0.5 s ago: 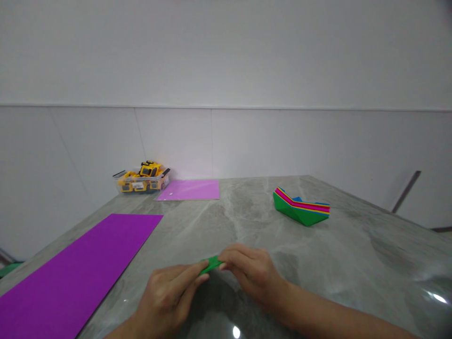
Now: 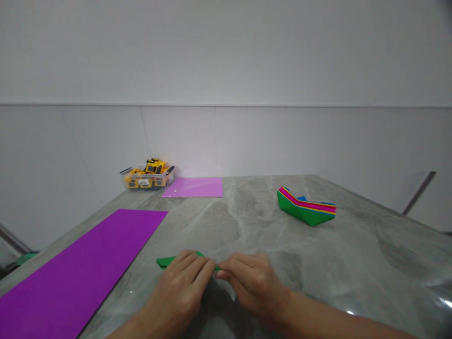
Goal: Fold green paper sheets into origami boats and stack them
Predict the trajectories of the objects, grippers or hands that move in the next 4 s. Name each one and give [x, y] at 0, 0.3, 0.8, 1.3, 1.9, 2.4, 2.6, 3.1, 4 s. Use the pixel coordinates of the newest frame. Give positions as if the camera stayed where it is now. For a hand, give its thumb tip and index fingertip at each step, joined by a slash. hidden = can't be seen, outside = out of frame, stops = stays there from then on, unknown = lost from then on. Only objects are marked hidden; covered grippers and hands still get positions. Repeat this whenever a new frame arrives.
folded green paper sheet: [199, 257] [212, 277] [206, 291] [220, 283] [221, 298] [218, 293] [214, 288] [220, 280] [221, 281]
left hand: [205, 269]/[216, 265] [196, 273]/[207, 283] [205, 249]/[201, 269] [215, 269]/[209, 297] [220, 274]/[204, 293] [213, 266]/[205, 287] [212, 261]/[211, 277] [215, 273]/[213, 265] [218, 282]/[215, 266]
right hand: [221, 270]/[223, 280] [219, 283]/[222, 287] [209, 299]/[230, 313] [225, 259]/[224, 276] [227, 246]/[235, 267] [235, 237]/[233, 263] [230, 279]/[214, 252] [227, 296]/[214, 259] [223, 299]/[218, 264]

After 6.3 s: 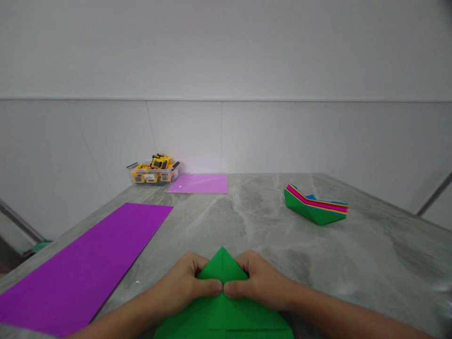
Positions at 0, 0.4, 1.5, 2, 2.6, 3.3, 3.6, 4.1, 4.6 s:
folded green paper sheet: [223, 306] [224, 306] [227, 308] [234, 260] [217, 267] [218, 268] [219, 268] [214, 262] [211, 254]
left hand: [226, 288]/[225, 298] [225, 307]/[229, 295] [224, 309]/[227, 302] [196, 232]/[220, 237] [219, 257]/[218, 248] [218, 259]/[223, 249] [219, 260]/[223, 249] [215, 251]/[217, 249] [211, 245]/[212, 241]
right hand: [223, 295]/[225, 298] [227, 301]/[220, 291] [224, 287]/[219, 282] [244, 234]/[238, 228] [230, 254]/[232, 262] [234, 258]/[233, 265] [233, 256]/[233, 265] [225, 277]/[222, 278] [221, 288]/[223, 293]

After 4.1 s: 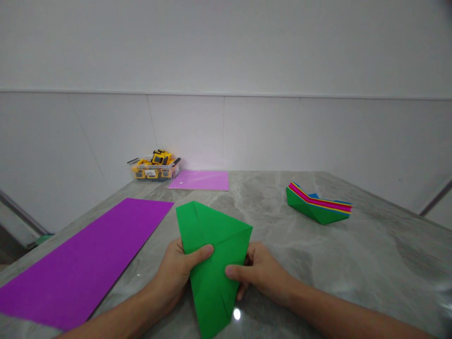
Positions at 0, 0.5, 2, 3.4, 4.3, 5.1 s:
folded green paper sheet: [215, 258] [212, 250] [217, 278] [213, 283] stops
left hand: [216, 248]/[218, 245] [212, 242]/[213, 237] [222, 292]/[227, 256] [211, 276]/[216, 280] [194, 276]/[196, 286] [216, 275]/[221, 275]
right hand: [226, 273]/[222, 274] [222, 284]/[224, 289] [223, 295]/[215, 258] [225, 290]/[214, 265] [229, 297]/[214, 272] [230, 296]/[210, 269]

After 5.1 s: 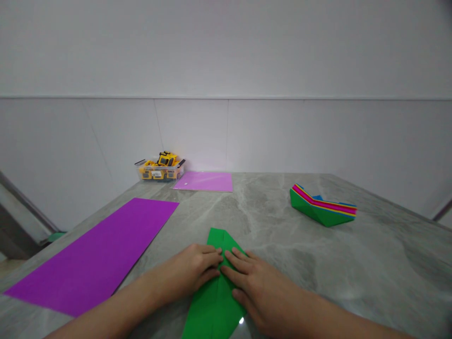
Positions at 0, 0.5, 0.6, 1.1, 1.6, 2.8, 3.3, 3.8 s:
folded green paper sheet: [219, 282] [219, 285] [219, 285] [216, 286] [218, 284] [218, 289] stops
left hand: [220, 273]/[225, 273] [207, 279]/[229, 249] [213, 274]/[229, 247] [224, 252]/[233, 233] [222, 250]/[232, 234] [209, 335]/[233, 283] outside/[231, 279] outside/[228, 269]
right hand: [233, 293]/[214, 267] [235, 294]/[215, 270] [235, 295]/[215, 270] [234, 291]/[216, 267] [236, 286]/[219, 265] [230, 303]/[215, 262] [217, 332]/[213, 257] outside/[214, 257]

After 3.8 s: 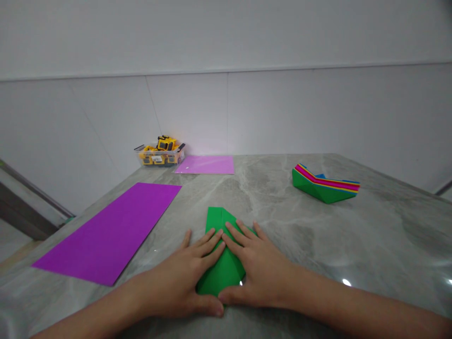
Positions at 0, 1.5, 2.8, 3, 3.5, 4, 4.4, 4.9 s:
folded green paper sheet: [223, 261] [241, 251] [229, 267] [229, 267] [230, 238] [227, 234] stops
left hand: [224, 315]/[231, 242] [224, 245]/[220, 246] [228, 266]/[231, 263] [228, 266]/[229, 264] [219, 259]/[229, 236] [220, 258]/[230, 239] [224, 254]/[228, 245] [223, 252]/[233, 248]
right hand: [219, 305]/[218, 232] [242, 229]/[251, 217] [234, 273]/[227, 259] [235, 277]/[225, 258] [239, 240]/[233, 219] [232, 261]/[224, 240] [233, 249]/[226, 246] [234, 262]/[228, 249]

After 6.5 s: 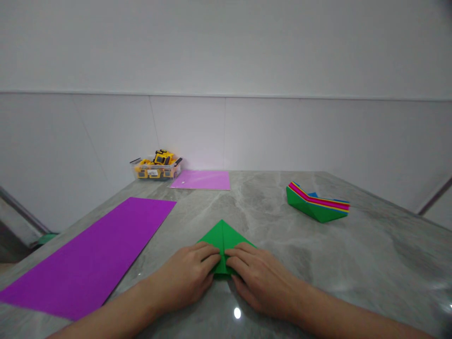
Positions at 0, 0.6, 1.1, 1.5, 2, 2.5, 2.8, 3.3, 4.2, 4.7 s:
folded green paper sheet: [222, 250] [220, 251] [222, 269] [239, 264] [239, 299] [230, 300] [226, 300] [232, 284] [237, 290] [228, 271]
left hand: [213, 271]/[225, 264] [209, 263]/[208, 270] [213, 276]/[226, 268] [226, 290]/[234, 272] [231, 297]/[228, 252] [221, 282]/[212, 263] [201, 282]/[200, 272] [215, 275]/[214, 266] [215, 294]/[226, 279] [200, 265]/[201, 248]
right hand: [234, 277]/[225, 271] [241, 266]/[227, 262] [241, 252]/[227, 258] [242, 235]/[236, 224] [235, 271]/[225, 254] [235, 286]/[236, 270] [234, 278]/[235, 269] [238, 260]/[238, 259] [241, 266]/[232, 271] unknown

